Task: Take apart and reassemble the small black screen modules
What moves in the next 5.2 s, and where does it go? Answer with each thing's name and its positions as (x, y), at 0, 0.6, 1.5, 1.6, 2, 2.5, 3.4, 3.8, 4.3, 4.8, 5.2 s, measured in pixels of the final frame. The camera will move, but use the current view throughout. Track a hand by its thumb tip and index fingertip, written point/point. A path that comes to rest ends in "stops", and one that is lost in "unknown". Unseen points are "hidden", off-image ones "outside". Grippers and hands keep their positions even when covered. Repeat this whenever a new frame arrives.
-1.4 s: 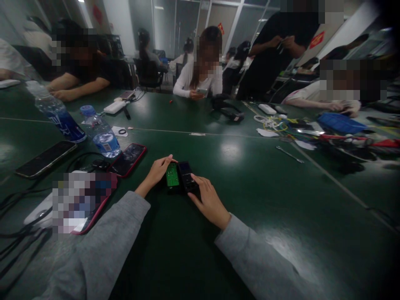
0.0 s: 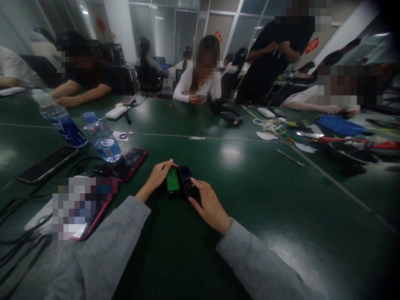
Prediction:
black module case: (187, 180) (185, 176) (193, 170) (198, 166) (209, 166) (213, 166) stops
green circuit board with screen: hidden hidden hidden (191, 170) (191, 170) (192, 166) (202, 164) stops
black module case: (173, 192) (171, 189) (173, 186) (173, 186) (173, 186) (173, 185) (173, 185) (174, 180) (180, 171) stops
green circuit board with screen: (173, 180) (171, 178) (172, 176) (172, 176) (172, 176) (172, 176) (172, 176) (172, 174) (178, 177) (179, 174) (181, 172)
left hand: (172, 160)/(177, 167) (173, 161)/(176, 165) (173, 164)/(175, 161) (173, 164)/(175, 160) (173, 163)/(175, 161) (173, 163)/(176, 161) (173, 163)/(175, 161) (170, 160)/(172, 158) (173, 165)/(175, 160) (174, 169)/(178, 165) (168, 166)/(176, 165)
right hand: (191, 198)/(191, 179) (180, 194)/(183, 176) (191, 180)/(193, 167) (196, 177)/(199, 164) (208, 170)/(211, 161) (192, 181)/(188, 167) (188, 181)/(190, 165) (169, 187)/(178, 167) (180, 188)/(180, 169) (187, 182)/(181, 169) (179, 184)/(178, 169)

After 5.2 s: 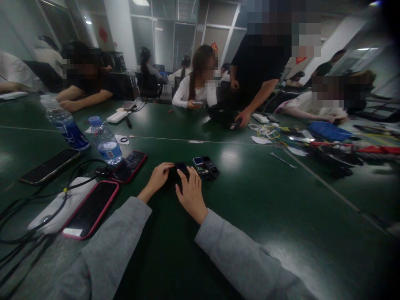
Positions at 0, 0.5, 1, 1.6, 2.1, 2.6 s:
black module case: (179, 172) (196, 161) (169, 173) stops
left hand: (168, 168)/(176, 167) (166, 165)/(172, 159) (163, 160)/(164, 155) (172, 165)/(170, 159) (168, 162)/(171, 158) (168, 162)/(171, 159)
right hand: (179, 185)/(178, 171) (187, 174)/(196, 157) (173, 181)/(174, 168) (177, 181)/(179, 167) stops

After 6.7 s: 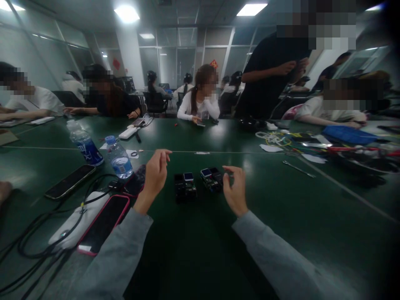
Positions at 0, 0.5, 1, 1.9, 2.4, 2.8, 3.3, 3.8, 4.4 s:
black module case: (217, 178) (218, 177) (209, 180) (214, 183) (214, 182) (214, 181) (215, 181) (214, 181) (218, 180)
green circuit board with screen: (209, 179) (209, 179) (199, 182) stops
left hand: (163, 156)/(170, 157) (178, 174)/(177, 169) (179, 177)/(180, 173) (178, 177)/(179, 174) (175, 175)/(177, 172) (168, 171)/(171, 166) (222, 225)/(226, 216) (220, 223)/(226, 213) (219, 223)/(225, 213)
right hand: (226, 175)/(222, 169) (224, 178)/(222, 173) (209, 188)/(210, 174) (215, 190)/(215, 178) (215, 188)/(217, 176) (216, 187)/(218, 175) (227, 182)/(224, 175) (217, 186)/(215, 178) (227, 181)/(223, 178)

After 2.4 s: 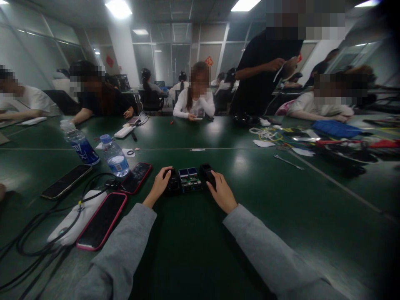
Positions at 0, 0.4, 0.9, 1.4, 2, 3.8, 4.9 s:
green circuit board with screen: (194, 179) (194, 179) (194, 179) (194, 179) (194, 179) (194, 179) (203, 176)
left hand: (170, 171)/(173, 168) (163, 167)/(166, 163) (214, 216)/(219, 207) (213, 213)/(218, 205) (212, 213)/(218, 205) (212, 214)/(218, 204) (214, 217)/(212, 214)
right hand: (208, 182)/(210, 171) (209, 181)/(211, 170) (220, 176)/(217, 170) (210, 180)/(208, 173) (220, 174)/(217, 172) unknown

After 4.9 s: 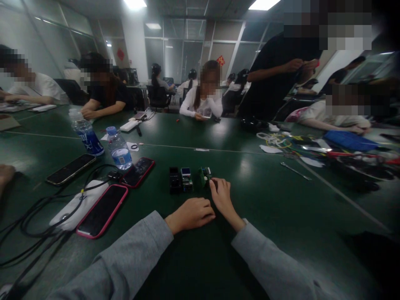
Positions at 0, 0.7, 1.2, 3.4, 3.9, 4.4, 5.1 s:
black module case: hidden hidden hidden hidden hidden (295, 200) (195, 168)
green circuit board with screen: (206, 177) (209, 177) (211, 172) hidden hidden (297, 196) (196, 165)
right hand: (211, 181)/(210, 180) (219, 182)/(215, 175) (220, 179)/(215, 178) unknown

